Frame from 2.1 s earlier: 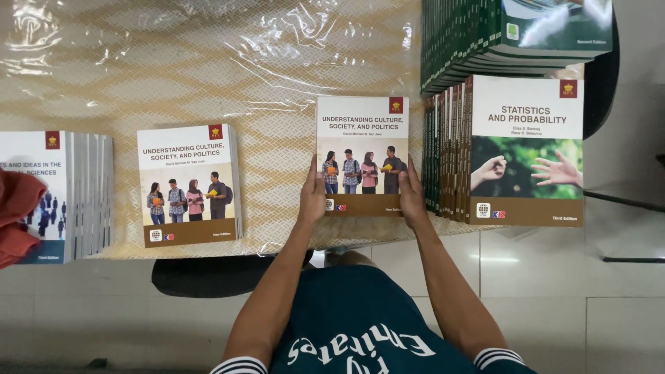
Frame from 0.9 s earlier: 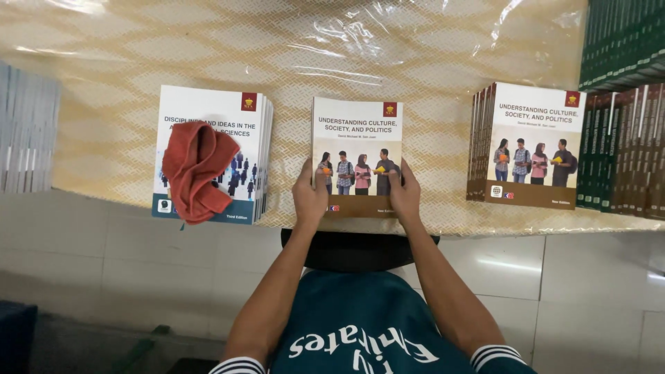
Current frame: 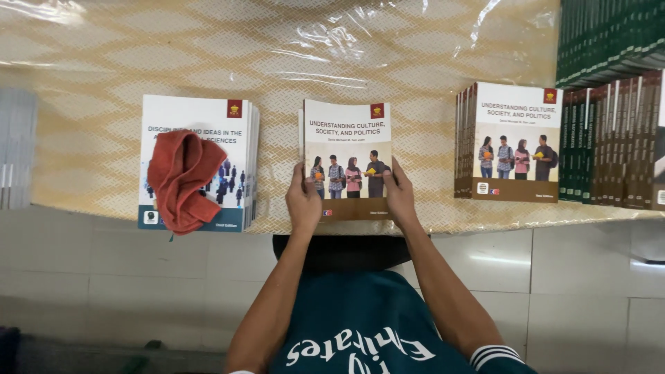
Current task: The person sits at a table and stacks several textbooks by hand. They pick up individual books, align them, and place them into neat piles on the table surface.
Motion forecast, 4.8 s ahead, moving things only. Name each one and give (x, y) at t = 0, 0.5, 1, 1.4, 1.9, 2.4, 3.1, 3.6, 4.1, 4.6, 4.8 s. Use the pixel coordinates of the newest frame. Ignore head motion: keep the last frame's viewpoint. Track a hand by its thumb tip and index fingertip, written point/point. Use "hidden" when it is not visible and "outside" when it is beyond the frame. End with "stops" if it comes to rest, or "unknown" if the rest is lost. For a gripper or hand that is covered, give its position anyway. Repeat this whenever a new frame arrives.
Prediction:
Understanding Culture textbooks: (348, 161) (406, 150) (517, 153) (512, 153) (524, 148) (524, 148) (524, 148) (524, 148) hidden hidden hidden
Understanding Culture textbooks: hidden (339, 171) (339, 171) (339, 171) (339, 171) (339, 171) (345, 166) (412, 157) (538, 147) (526, 148) (527, 147)
left hand: (308, 178)/(302, 163) (361, 175)/(350, 155) (469, 168)/(462, 148) (467, 169)/(460, 147) (463, 166)/(448, 148) (304, 178)/(286, 170) (310, 173)/(302, 165) (360, 165)/(355, 149) (482, 154)/(471, 132) (476, 158)/(462, 136) (480, 157)/(463, 136)
right hand: (386, 172)/(387, 155) (452, 165)/(457, 145) (552, 170)/(559, 152) (551, 167)/(545, 152) (558, 168)/(565, 152) (395, 175)/(403, 158) (381, 173)/(386, 161) (454, 172)/(461, 154) (572, 162)/(574, 147) (553, 159)/(550, 142) (551, 161)/(549, 142)

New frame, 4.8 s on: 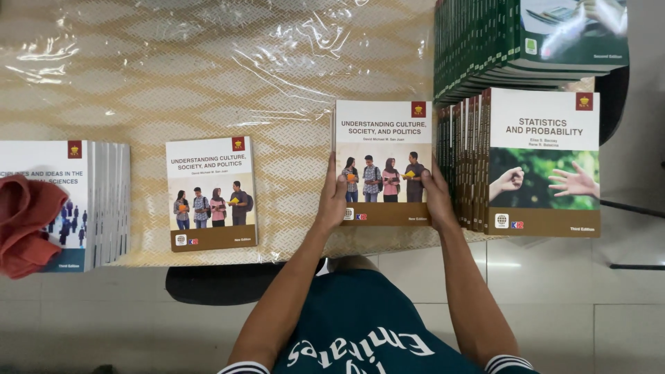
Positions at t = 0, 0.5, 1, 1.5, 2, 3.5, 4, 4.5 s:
Understanding Culture textbooks: (211, 193) (211, 193) (226, 187) (232, 191) (276, 170) (400, 163) stops
red cloth: (26, 225) (26, 225) (26, 225) (26, 225) (26, 225) (26, 225) (49, 223) (95, 202)
left hand: (342, 174)/(332, 153) (242, 185)/(236, 173) (199, 204)/(194, 198) (193, 205)/(196, 196) (231, 187)/(238, 171) (312, 173)/(299, 150) (69, 227)/(52, 211) (74, 227)/(21, 200)
right hand: (424, 172)/(428, 152) (364, 169)/(362, 157) (256, 200)/(268, 196) (260, 196)/(271, 185) (313, 180)/(335, 149) (427, 160)/(439, 141) (196, 205)/(198, 185) (132, 219)/(157, 195)

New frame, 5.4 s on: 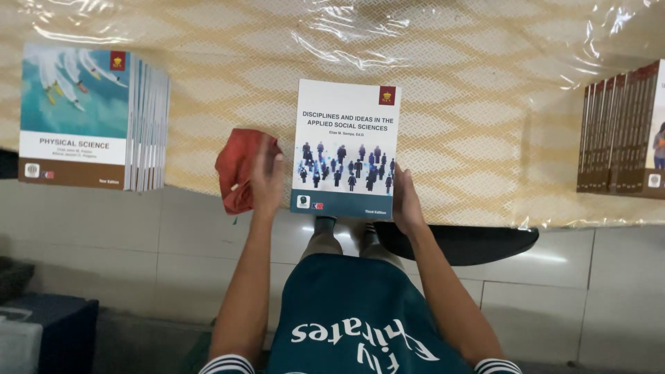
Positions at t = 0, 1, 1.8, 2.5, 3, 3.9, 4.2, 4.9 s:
red cloth: (245, 169) (228, 172) stops
Disciplines and Ideas textbooks: (345, 150) (421, 152) (504, 150) (516, 156) (524, 174) (603, 312) (659, 324) (639, 300)
left hand: (284, 159)/(261, 138) (368, 163)/(360, 147) (437, 165)/(416, 149) (453, 171)/(433, 150) (462, 185)/(441, 160) (519, 313)/(497, 290) (552, 307)/(532, 281) (544, 288)/(527, 266)
right hand: (406, 171)/(387, 159) (450, 177)/(444, 161) (516, 174)/(515, 155) (516, 176)/(519, 158) (530, 189)/(527, 174) (604, 304)/(599, 276) (649, 319)/(643, 292) (632, 298)/(629, 273)

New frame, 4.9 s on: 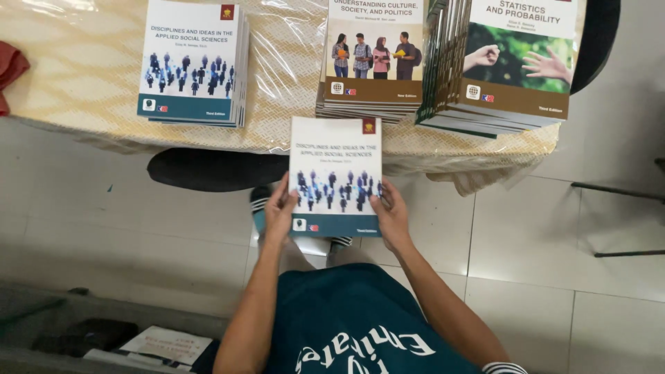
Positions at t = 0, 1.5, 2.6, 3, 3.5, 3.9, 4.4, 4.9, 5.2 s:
Understanding Culture textbooks: (375, 44) outside outside stops
Disciplines and Ideas textbooks: (336, 177) (355, 100) (363, 57) (365, 52) (359, 54) (358, 60) (368, 51) stops
Disciplines and Ideas textbooks: (189, 60) (189, 60) (189, 60) (189, 60) (189, 60) (189, 60) (189, 60) (218, 46) (217, 43)
left hand: (298, 191)/(289, 173) (320, 109)/(313, 96) (327, 67)/(320, 55) (331, 58)/(324, 46) (323, 70)/(316, 51) (319, 74)/(312, 58) (153, 33)/(132, 11) (161, 44)/(164, 46) (166, 40)/(156, 38)
right hand: (371, 197)/(379, 179) (386, 120)/(392, 105) (392, 72)/(399, 57) (394, 69)/(404, 54) (390, 91)/(393, 86) (387, 92)/(393, 85) (280, 56)/(284, 49) (236, 56)/(246, 44) (241, 57)/(249, 45)

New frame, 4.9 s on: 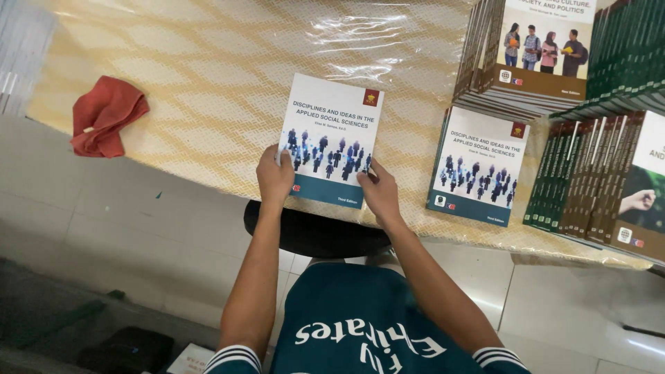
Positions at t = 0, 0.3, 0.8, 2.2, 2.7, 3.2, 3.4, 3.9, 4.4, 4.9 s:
Disciplines and Ideas textbooks: (328, 141) (329, 140) (340, 143) (484, 174) (481, 172) (496, 174) stops
Disciplines and Ideas textbooks: hidden hidden hidden (346, 154) (346, 154) (346, 154) (346, 154) (337, 147) (335, 144) (364, 155)
left hand: (284, 151)/(283, 147) (290, 148)/(278, 142) (295, 151)/(290, 151) (443, 174)/(437, 157) (441, 179)/(432, 157) (415, 172)/(412, 155) (335, 155)/(335, 140) (300, 155)/(289, 144) (301, 156)/(291, 140) (324, 169)/(315, 152)
right hand: (360, 176)/(367, 157) (363, 174)/(369, 156) (373, 169)/(378, 156) (511, 190)/(517, 180) (505, 193)/(515, 177) (484, 189)/(498, 173) (407, 181)/(416, 163) (367, 173)/(380, 157) (368, 173)/(381, 156) (396, 182)/(407, 165)

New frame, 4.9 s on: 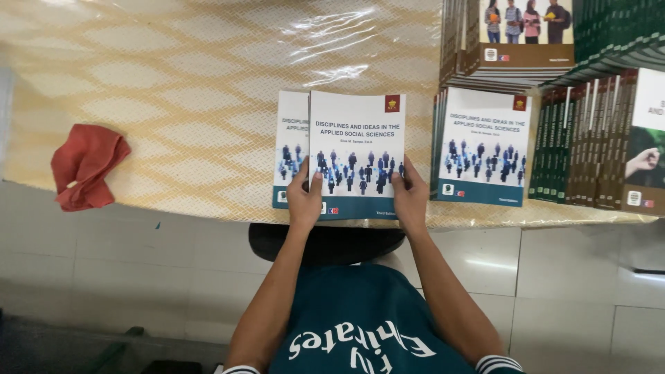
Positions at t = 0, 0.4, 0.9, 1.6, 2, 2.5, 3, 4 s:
Disciplines and Ideas textbooks: (357, 155) (466, 150) (508, 146) (500, 146) (513, 147) (507, 143) (502, 145) (501, 141)
Disciplines and Ideas textbooks: (296, 151) (296, 151) (296, 151) (296, 151) (296, 151) (296, 151) (296, 151) (331, 146)
left hand: (319, 174)/(306, 158) (413, 164)/(400, 145) (453, 157)/(438, 141) (448, 155)/(430, 138) (393, 158)/(389, 146) (302, 160)/(293, 144) (289, 166)/(275, 151) (294, 164)/(287, 148)
right hand: (394, 175)/(402, 156) (492, 174)/(500, 159) (531, 163)/(540, 149) (521, 158)/(518, 146) (525, 162)/(535, 148) (491, 160)/(510, 143) (480, 162)/(495, 146) (364, 170)/(376, 149)

